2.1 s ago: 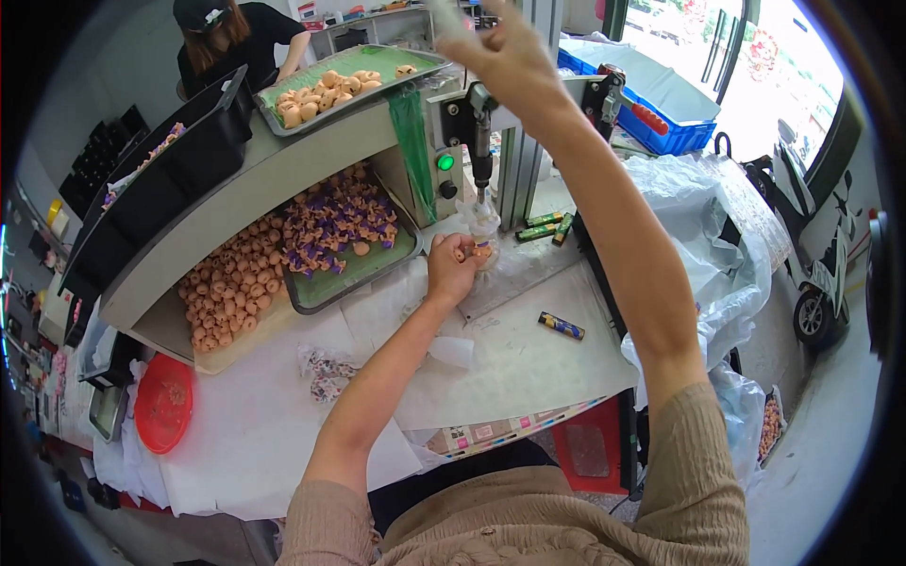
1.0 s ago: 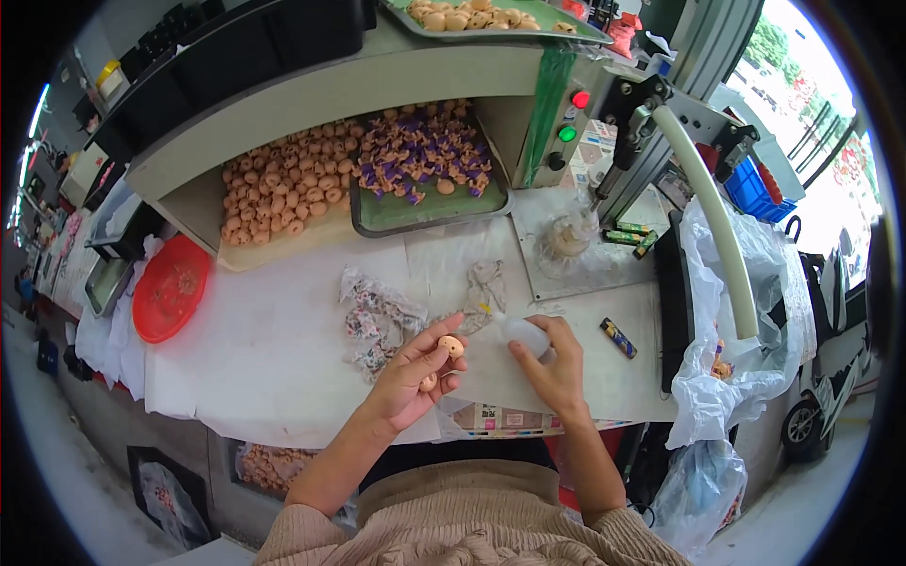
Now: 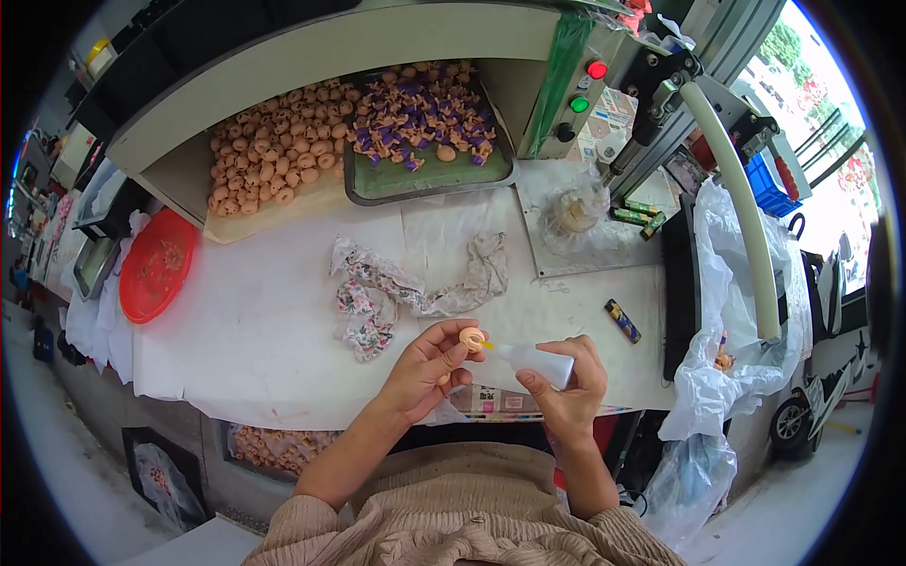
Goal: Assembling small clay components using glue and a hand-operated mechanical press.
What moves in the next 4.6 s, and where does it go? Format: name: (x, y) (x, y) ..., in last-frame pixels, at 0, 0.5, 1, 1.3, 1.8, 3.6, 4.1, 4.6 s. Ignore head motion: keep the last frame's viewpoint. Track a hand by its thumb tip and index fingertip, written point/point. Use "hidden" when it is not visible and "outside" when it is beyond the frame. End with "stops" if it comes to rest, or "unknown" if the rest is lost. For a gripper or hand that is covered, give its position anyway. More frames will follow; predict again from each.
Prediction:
white glue bottle with yellow tip: (539, 364) (547, 370) (540, 376) (545, 376) (547, 375) hidden (515, 298) (515, 298)
peach doll head: (471, 338) (478, 341) (482, 342) (485, 341) (489, 342) (362, 345) (383, 383) (379, 388)
purple and peach doll body: hidden hidden hidden hidden hidden (369, 332) (382, 385) (381, 389)
left hand: (464, 348)/(473, 325) (474, 356)/(476, 328) (478, 359)/(479, 328) (480, 359)/(482, 328) (484, 361)/(486, 329) (347, 356)/(371, 330) (368, 382)/(387, 367) (368, 389)/(384, 377)
right hand: (516, 374)/(542, 352) (533, 374)/(558, 357) (531, 379)/(555, 362) (539, 375)/(560, 360) (543, 374)/(566, 359) (383, 347)/(372, 330) (410, 393)/(380, 383) (409, 394)/(378, 389)

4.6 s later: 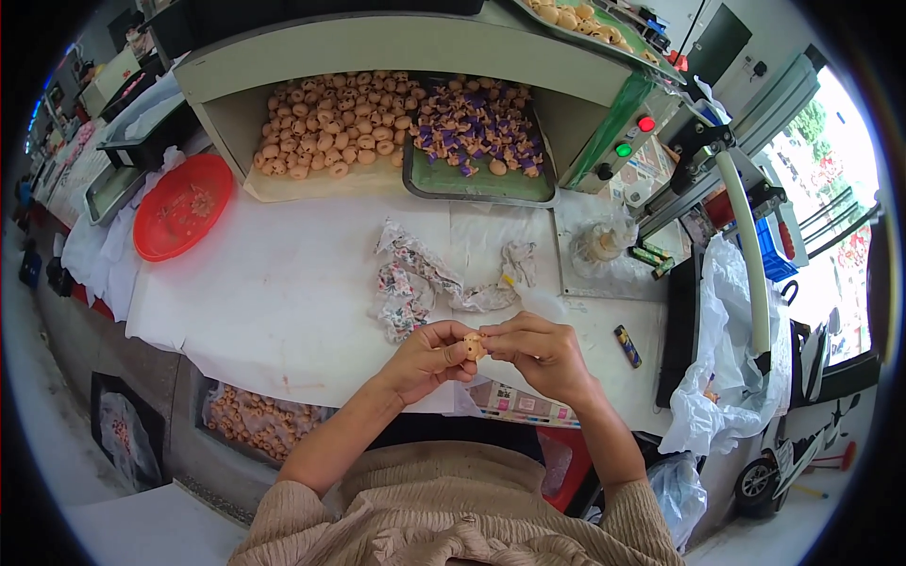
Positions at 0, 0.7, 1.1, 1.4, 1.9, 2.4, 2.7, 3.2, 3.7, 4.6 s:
cream press lever handle: (752, 248) (753, 84) (697, 84) (697, 84) (697, 84) (697, 84) (697, 84) (736, 64) (747, 251) (747, 251)
white glue bottle with yellow tip: (539, 303) (539, 303) (539, 303) (539, 303) (539, 303) (539, 303) (539, 303) (539, 303) (539, 303) (575, 363)
assembled peach and purple figurine: hidden (637, 244) (637, 244) (648, 254) (751, 387) hidden hidden hidden hidden hidden
peach doll head: (471, 347) (499, 348) (497, 337) (506, 339) (567, 327) (652, 253) (657, 260) (661, 264) hidden hidden
purple and peach doll body: (483, 344) (511, 342) (507, 326) (517, 327) (562, 312) (652, 241) (654, 250) (658, 254) hidden hidden
peach doll head: hidden (466, 374) (466, 365) (478, 369) hidden hidden hidden hidden (592, 269) (529, 325)
left hand: (464, 346)/(475, 338) (488, 347)/(505, 330) (483, 337)/(497, 318) (493, 338)/(505, 322) (564, 328)/(569, 309) (656, 258)/(649, 248) (658, 264)/(654, 247) (660, 271)/(656, 252) (612, 260)/(610, 241) (520, 323)/(532, 310)
right hand: (504, 353)/(486, 342) (799, 110)/(790, 92) (653, 250)/(658, 242) (640, 262)/(655, 248) (747, 387)/(753, 378) (755, 388)/(764, 367) (749, 377)/(758, 351) (799, 134)/(802, 126) (726, 301)/(740, 279) (602, 352)/(610, 340)

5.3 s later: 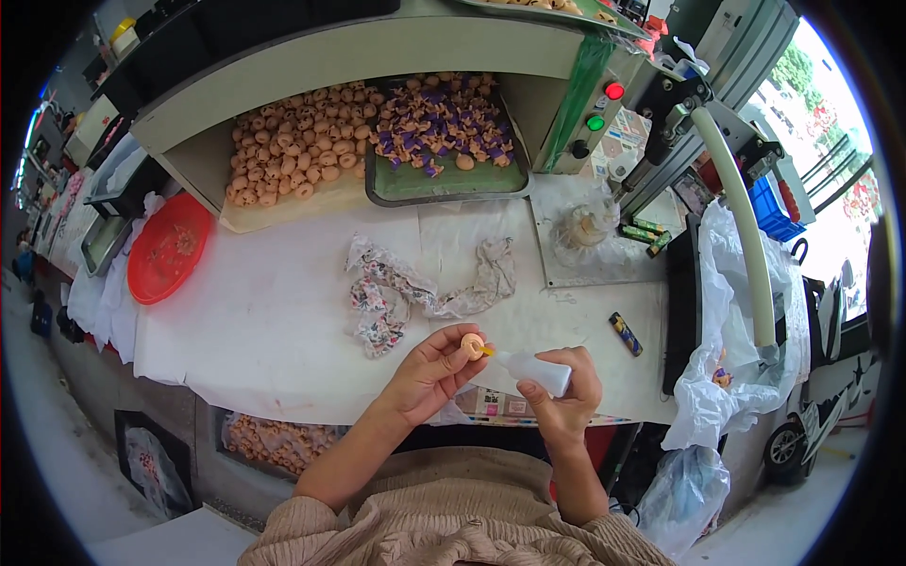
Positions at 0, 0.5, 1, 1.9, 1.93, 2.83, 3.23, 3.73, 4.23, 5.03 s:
white glue bottle with yellow tip: (537, 372) (545, 380) (541, 380) (546, 380) (546, 380) (529, 309) (523, 303) stops
peach doll head: (473, 345) (476, 346) (484, 345) (487, 346) (487, 346) (464, 337) (443, 341) (423, 359) (435, 348) (467, 368)
purple and peach doll body: hidden hidden hidden hidden hidden hidden hidden hidden (453, 312) (479, 360)
left hand: (465, 352)/(476, 329) (472, 355)/(476, 333) (480, 364)/(476, 335) (484, 364)/(481, 336) (484, 364)/(481, 335) (451, 342)/(464, 322) (426, 346)/(442, 324) (405, 366)/(424, 338) (422, 355)/(437, 331) (464, 375)/(466, 358)
right hand: (515, 386)/(541, 359) (529, 383)/(555, 367) (529, 387)/(555, 370) (540, 382)/(564, 368) (540, 382)/(564, 368) (517, 310)/(537, 294) (480, 211)/(480, 202) (420, 156)/(406, 150) (457, 308)/(455, 291) (486, 358)/(490, 344)

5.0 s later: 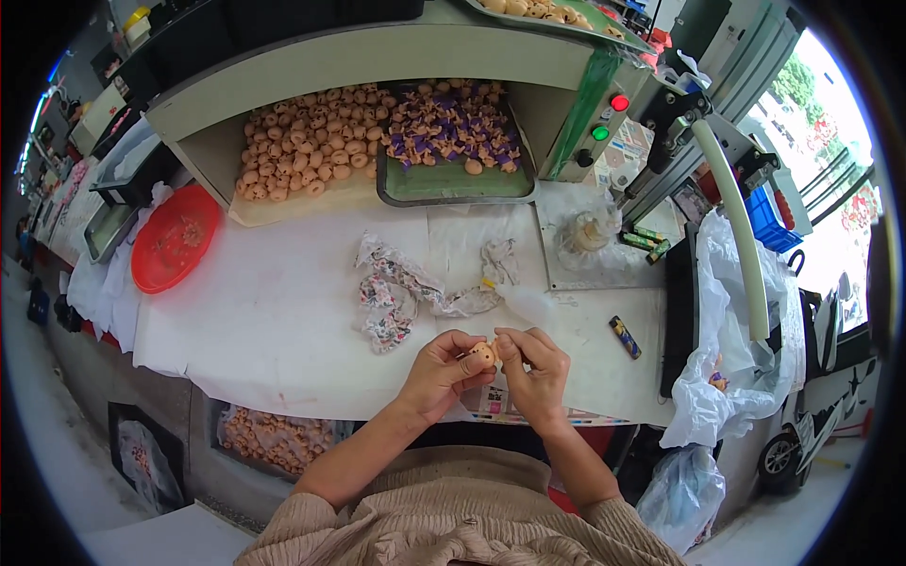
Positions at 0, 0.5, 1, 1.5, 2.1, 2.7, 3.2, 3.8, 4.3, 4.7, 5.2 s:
cream press lever handle: (739, 224) (739, 224) (739, 224) (698, 12) (664, 53) (664, 53) (664, 53) (664, 53) (769, 197) (738, 232) (738, 232)
peach doll head: hidden hidden hidden (593, 231) (633, 245) (769, 378) hidden hidden hidden hidden hidden
purple and peach doll body: hidden hidden hidden (598, 221) (628, 233) (771, 370) hidden hidden hidden hidden hidden
peach doll head: (483, 355) (492, 361) (463, 362) (470, 360) (515, 359) (563, 343) (642, 244) (648, 252) (634, 248) hidden hidden
purple and peach doll body: (495, 347) (503, 353) (480, 352) (484, 349) (526, 349) (560, 327) (642, 231) (646, 242) hidden hidden hidden
left hand: (480, 361)/(482, 346) (490, 362)/(491, 347) (459, 366)/(463, 350) (467, 362)/(471, 347) (511, 361)/(513, 347) (558, 346)/(562, 326) (645, 249)/(638, 240) (642, 255)/(640, 241) (637, 257)/(635, 234) (576, 221)/(580, 202) (524, 176)/(524, 161)
right hand: (502, 345)/(505, 332) (510, 348)/(512, 335) (597, 297)/(597, 287) (748, 22)/(740, 8) (624, 239)/(634, 229) (762, 371)/(766, 364) (772, 378)/(776, 366) (795, 176)/(809, 163) unknown

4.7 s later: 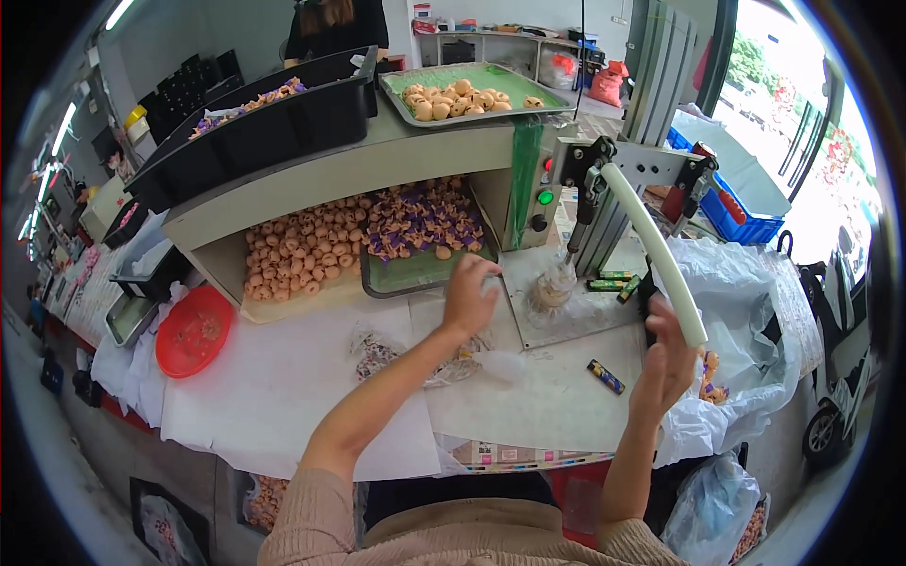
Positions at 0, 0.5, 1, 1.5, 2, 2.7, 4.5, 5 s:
white glue bottle with yellow tip: (498, 365) (503, 365) (535, 390) (527, 412) (524, 412) (527, 418) (530, 419) (529, 390)
peach doll head: (443, 252) (445, 254) (453, 356) (466, 393) (468, 396) (469, 399) (468, 399) (462, 402)
left hand: (497, 287)/(496, 270) (456, 258)/(454, 246) (456, 349)/(455, 327) (461, 383)/(461, 365) (463, 384)/(463, 367) (470, 390)/(466, 371) (470, 394)/(464, 373) (442, 398)/(438, 377)
right hand: (653, 348)/(661, 309) (524, 362)/(531, 342) (522, 383)/(535, 365) (498, 396)/(519, 378) (498, 394)/(516, 377) (505, 398)/(523, 383) (507, 400)/(524, 387) (492, 382)/(508, 370)

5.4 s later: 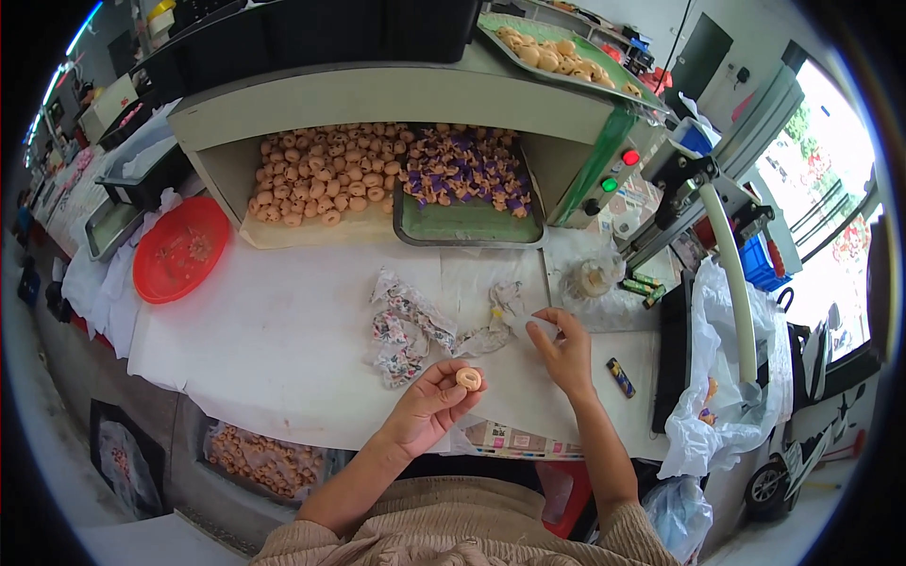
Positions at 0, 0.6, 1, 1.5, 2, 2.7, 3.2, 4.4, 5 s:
cream press lever handle: (736, 276) (736, 276) (736, 276) (736, 276) (736, 276) (749, 273) (684, 119) stops
peach doll head: hidden hidden hidden hidden hidden hidden (636, 296) (755, 409) hidden
purple and peach doll body: hidden hidden hidden hidden hidden hidden (641, 289) (761, 404) hidden
peach doll head: (469, 378) (460, 376) (455, 375) (504, 401) (516, 412) (517, 400) (507, 397) (608, 340) (637, 297)
purple and peach doll body: hidden (508, 194) (490, 322) (520, 396) (531, 411) (526, 388) (506, 382) (608, 325) (636, 289)
right hand: (532, 328)/(542, 317) (508, 205)/(507, 193) (494, 330)/(495, 308) (522, 408)/(522, 387) (531, 425)/(533, 407) (735, 282)/(739, 262) (757, 204)/(755, 191) (750, 410)/(753, 410) (731, 409)/(735, 402)

